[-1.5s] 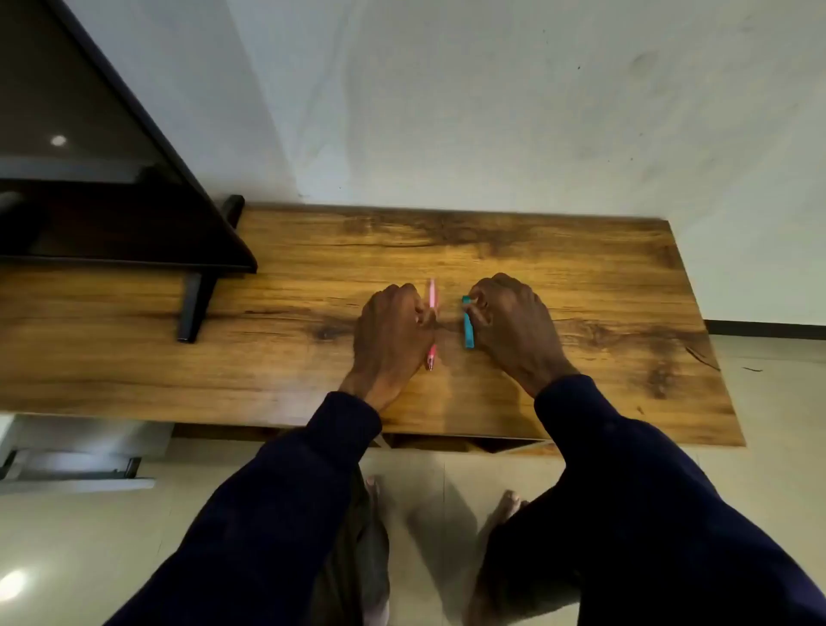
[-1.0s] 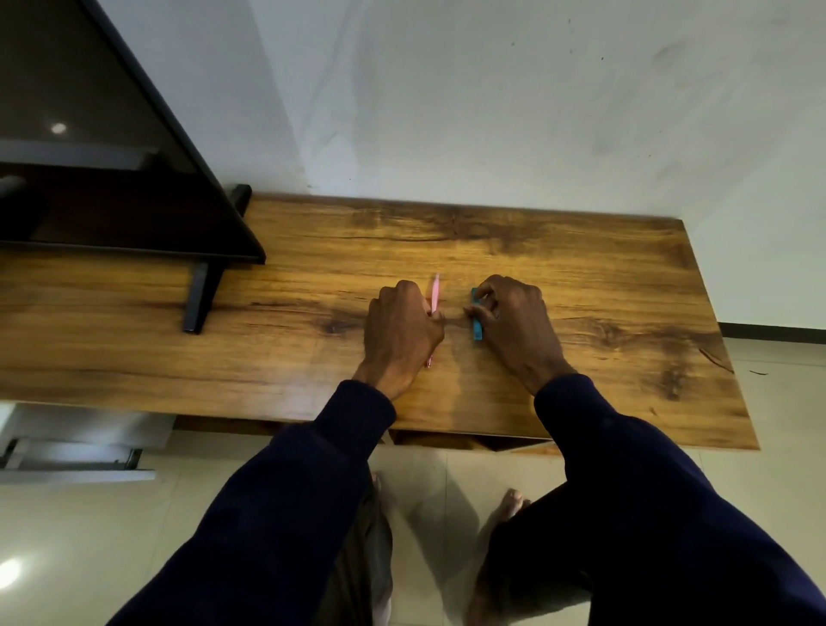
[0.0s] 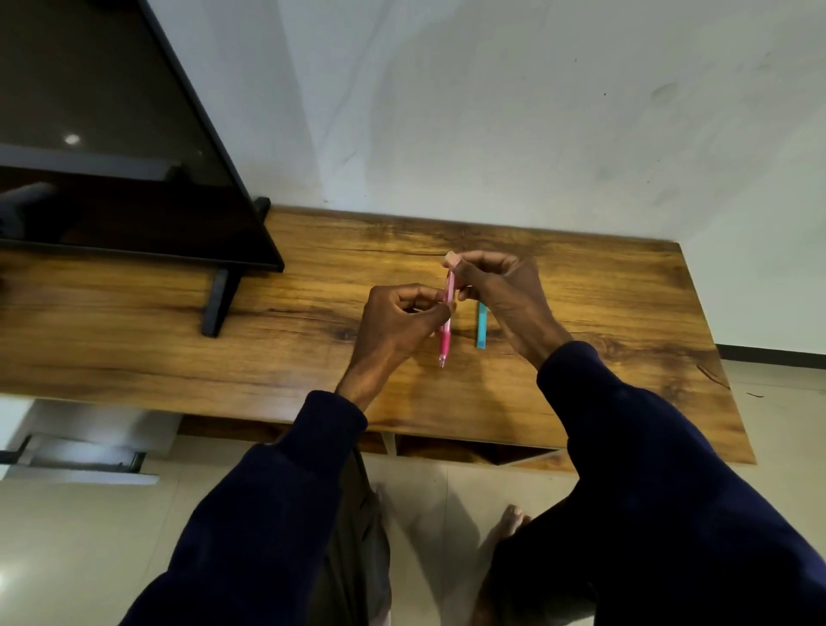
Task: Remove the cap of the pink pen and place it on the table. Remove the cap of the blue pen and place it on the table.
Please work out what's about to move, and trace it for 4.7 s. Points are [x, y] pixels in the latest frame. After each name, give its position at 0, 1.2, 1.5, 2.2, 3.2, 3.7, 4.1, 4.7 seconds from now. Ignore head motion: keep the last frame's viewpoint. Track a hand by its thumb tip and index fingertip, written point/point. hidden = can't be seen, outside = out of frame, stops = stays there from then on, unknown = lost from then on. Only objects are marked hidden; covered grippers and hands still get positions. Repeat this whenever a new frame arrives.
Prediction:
pink mechanical pencil: [448, 316] [407, 326] [401, 329] [407, 331] [398, 333] [402, 337] [410, 341] [418, 350]
small translucent pink cap: [450, 267] [449, 282] [443, 289] hidden hidden [443, 299] stops
tiny pencil eraser plug: hidden [420, 277] [413, 282] [421, 282] [431, 293] stops
left hand: [451, 307]/[446, 295] [410, 314]/[409, 304] [404, 316]/[402, 309] [416, 318]/[410, 310] [405, 317]/[400, 313] [412, 322]/[405, 316] [416, 326]/[410, 317] [425, 333]/[419, 329]
right hand: [452, 263]/[450, 265] [451, 275]/[451, 277] [443, 290]/[444, 289] [429, 272]/[429, 274] [430, 293]/[434, 293] [441, 282]/[443, 281] [481, 301]/[483, 302] [481, 315]/[496, 308]

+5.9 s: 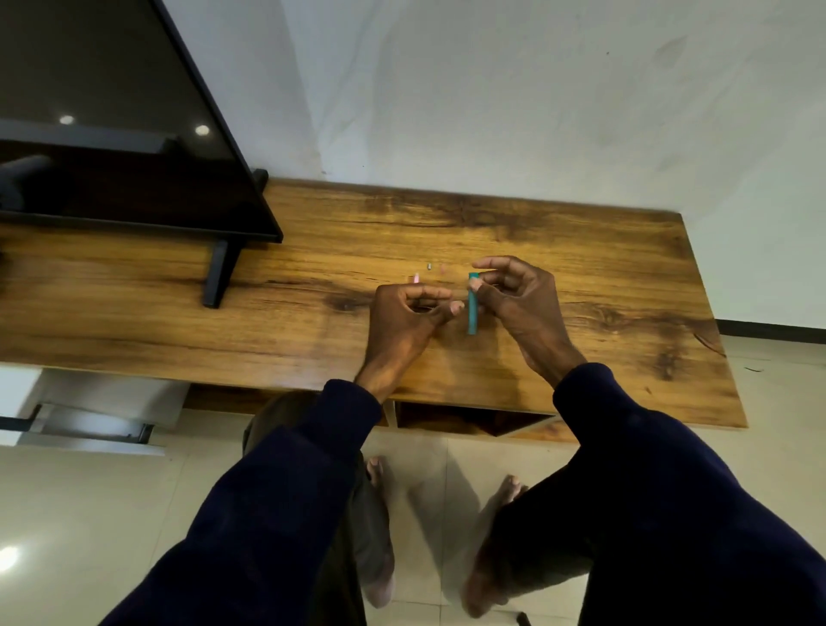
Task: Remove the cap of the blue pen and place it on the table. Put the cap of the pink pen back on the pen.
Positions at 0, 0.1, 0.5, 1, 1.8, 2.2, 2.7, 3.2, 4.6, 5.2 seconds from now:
pink mechanical pencil: [414, 281] [414, 281] [414, 281] [414, 281] [414, 281] [414, 281] [414, 281] [414, 281] [415, 295] [438, 290]
teal lead case: [472, 307] [467, 303] [457, 290] [442, 315] [449, 283] [453, 274] [417, 269] [440, 305] [466, 327] [466, 327]
small teal cap: [475, 276] [472, 272] [468, 262] hidden hidden hidden hidden hidden [478, 300] [478, 300]
thin pencil lead: hidden hidden hidden hidden hidden hidden [461, 300] [465, 284] [469, 278] [454, 255]
left hand: [455, 307]/[446, 292] [465, 310]/[456, 293] [464, 297]/[459, 284] [449, 321]/[443, 310] [442, 281]/[452, 264] [441, 262]/[455, 256] [414, 266]/[422, 253] [443, 305]/[443, 300] [423, 293]/[412, 300] [447, 296]/[439, 279]
right hand: [472, 283]/[475, 267] [472, 281]/[474, 267] [469, 258]/[470, 257] [488, 281]/[491, 279] [501, 252]/[440, 281] [474, 257]/[425, 289] [464, 296]/[448, 300] [477, 291]/[468, 281] [470, 268]/[471, 264] [473, 232]/[474, 231]

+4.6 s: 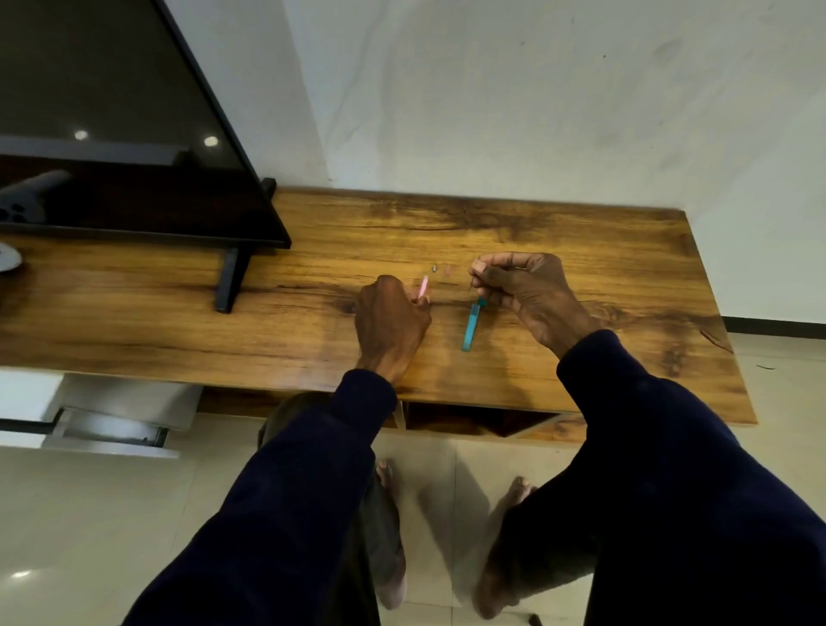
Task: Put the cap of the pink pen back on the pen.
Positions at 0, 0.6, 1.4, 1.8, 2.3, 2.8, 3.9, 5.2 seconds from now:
pink mechanical pencil: [421, 297] [441, 291] [439, 288] [438, 285] [408, 306] [419, 297] [416, 278] [416, 278]
teal lead case: [471, 328] [471, 328] [471, 328] [471, 328] [471, 328] [471, 328] [469, 317] [461, 294]
small teal cap: [483, 301] [483, 301] [483, 301] [483, 301] [483, 301] [483, 301] [482, 302] [469, 263]
thin pencil lead: [474, 279] [457, 256] [454, 256] [452, 259] hidden hidden hidden hidden
left hand: [428, 295]/[418, 302] [451, 297]/[443, 281] [454, 296]/[445, 281] [454, 290]/[443, 281] [431, 292]/[417, 287] [432, 298]/[420, 295] [472, 325]/[462, 316] [464, 302]/[455, 284]
right hand: [474, 269]/[475, 265] [475, 234]/[476, 233] [470, 234]/[473, 232] [459, 242]/[463, 242] [471, 257]/[472, 255] [483, 283]/[480, 276] [485, 306]/[485, 298] [473, 264]/[473, 257]

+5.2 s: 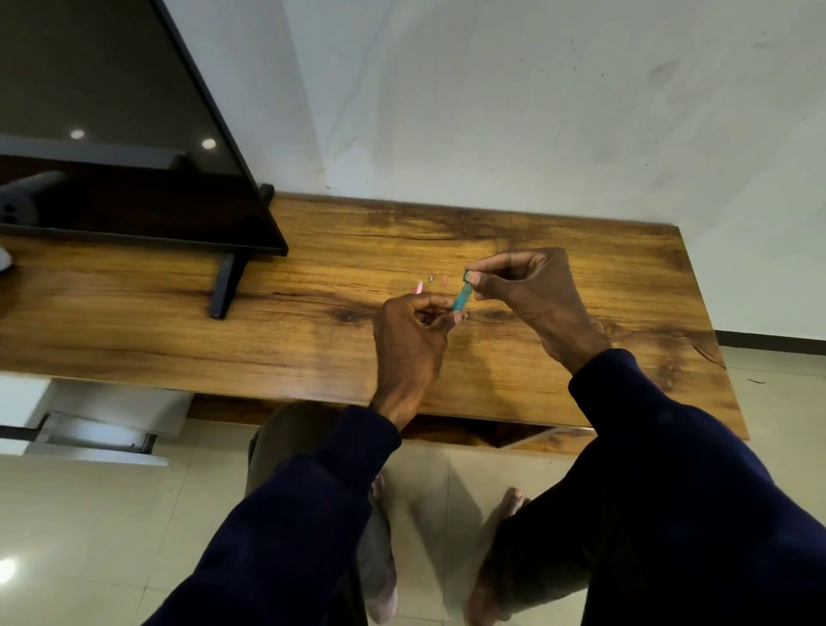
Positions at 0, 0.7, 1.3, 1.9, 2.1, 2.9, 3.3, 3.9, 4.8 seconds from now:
pink mechanical pencil: [418, 290] [418, 290] [418, 290] [418, 290] [418, 290] [402, 308] [391, 307] [390, 304] [405, 307]
teal lead case: [458, 306] [458, 302] [455, 304] [451, 311] [452, 313] [457, 329] stops
small teal cap: [467, 275] [468, 273] [467, 279] [462, 291] [464, 283] hidden hidden hidden [467, 302]
tiny pencil eraser plug: [430, 278] [430, 278] [430, 278] [430, 278] [430, 278] [430, 278] [430, 278] [436, 272] [447, 260]
left hand: [461, 313]/[452, 295] [458, 312]/[449, 293] [457, 314]/[449, 295] [456, 319]/[447, 301] [461, 318]/[452, 300] [424, 312]/[407, 305] [418, 311]/[410, 310] [427, 303]/[418, 295] [436, 302]/[425, 292]
right hand: [470, 275]/[471, 269] [471, 278]/[474, 272] [471, 278]/[474, 274] [468, 290]/[466, 286] [466, 292]/[466, 283] [447, 276]/[447, 273] [435, 275]/[446, 277] [450, 261]/[448, 254] [454, 260]/[453, 256]

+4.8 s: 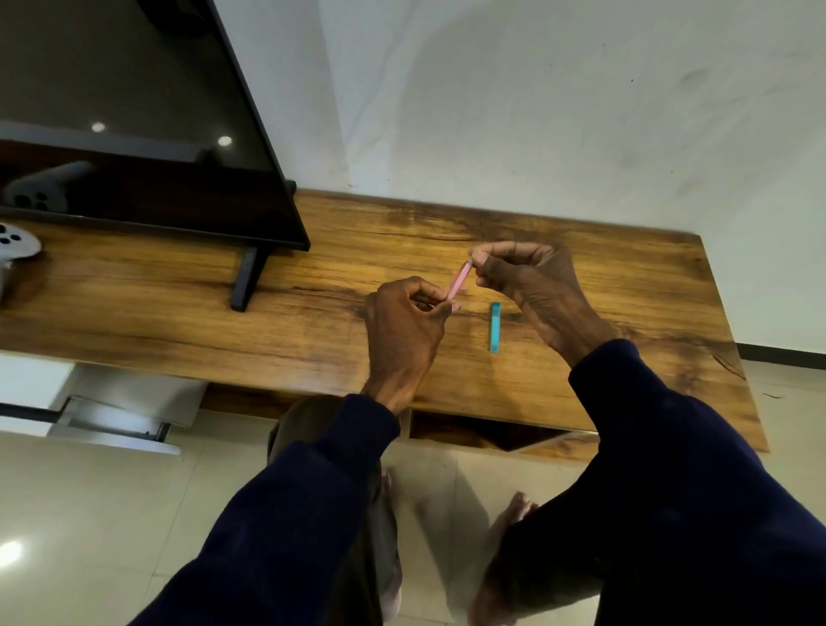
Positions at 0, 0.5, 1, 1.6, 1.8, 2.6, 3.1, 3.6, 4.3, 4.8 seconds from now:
pink mechanical pencil: [449, 299] [444, 301] [430, 303] [430, 307] [438, 306] [454, 304] [449, 307] [445, 310] [444, 316] [450, 315]
teal lead case: [494, 329] [494, 329] [494, 329] [494, 329] [494, 329] [494, 329] [494, 329] [494, 329] [501, 317] [499, 307]
small teal cap: [496, 306] [496, 306] [496, 306] [496, 306] [496, 306] [496, 306] [496, 306] [496, 306] [496, 296] [496, 288]
small translucent pink cap: [463, 282] [463, 282] [463, 282] [467, 282] [482, 264] [472, 256] [465, 261] [457, 270] [449, 284] [457, 277]
tiny pencil eraser plug: [472, 259] [466, 263] [442, 259] [436, 259] [448, 260] hidden hidden hidden hidden hidden
left hand: [457, 301]/[446, 291] [452, 303]/[443, 292] [443, 306]/[429, 295] [444, 308]/[425, 294] [450, 308]/[435, 295] [464, 311]/[451, 297] [460, 313]/[448, 298] [459, 313]/[443, 303] [461, 313]/[443, 309] [472, 311]/[452, 304]
right hand: [477, 260]/[475, 256] [473, 266]/[470, 260] [474, 282]/[472, 273] [472, 281]/[468, 279] [489, 269]/[484, 266] [480, 250]/[477, 248] [470, 255]/[469, 252] [462, 262]/[463, 263] [495, 313]/[504, 294] [494, 304]/[505, 290]

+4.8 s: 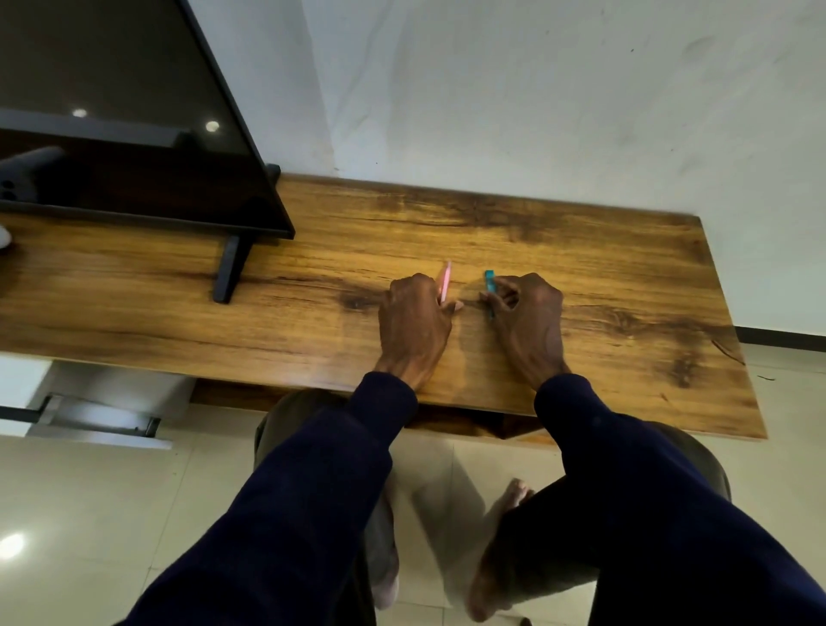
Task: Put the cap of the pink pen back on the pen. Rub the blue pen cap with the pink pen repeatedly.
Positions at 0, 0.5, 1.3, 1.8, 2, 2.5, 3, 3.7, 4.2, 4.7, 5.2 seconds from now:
pink mechanical pencil: [441, 305] [442, 310] [444, 311] [467, 298] [489, 275] [504, 272] [509, 264] [505, 256] [506, 257] stops
small translucent pink cap: [448, 265] [447, 265] [460, 266] [481, 250] [507, 221] [544, 229] [549, 215] [538, 207] [541, 208] [548, 208] [548, 204]
left hand: [465, 300]/[444, 292] [458, 316]/[445, 312] [449, 317]/[443, 315] [475, 310]/[466, 302] [450, 303]/[451, 306] [446, 325]/[460, 312] [453, 326]/[466, 309] [459, 333]/[473, 311] [458, 331]/[473, 308] [458, 332]/[474, 309] [453, 337]/[471, 313]
right hand: [488, 292]/[499, 277] [494, 298]/[501, 282] [478, 273]/[476, 262] [481, 248]/[468, 265] [500, 231]/[481, 238] [540, 219]/[537, 248] [545, 207]/[539, 245] [534, 196]/[531, 236] [536, 201]/[535, 234] [552, 199]/[537, 230] [543, 192]/[537, 229]

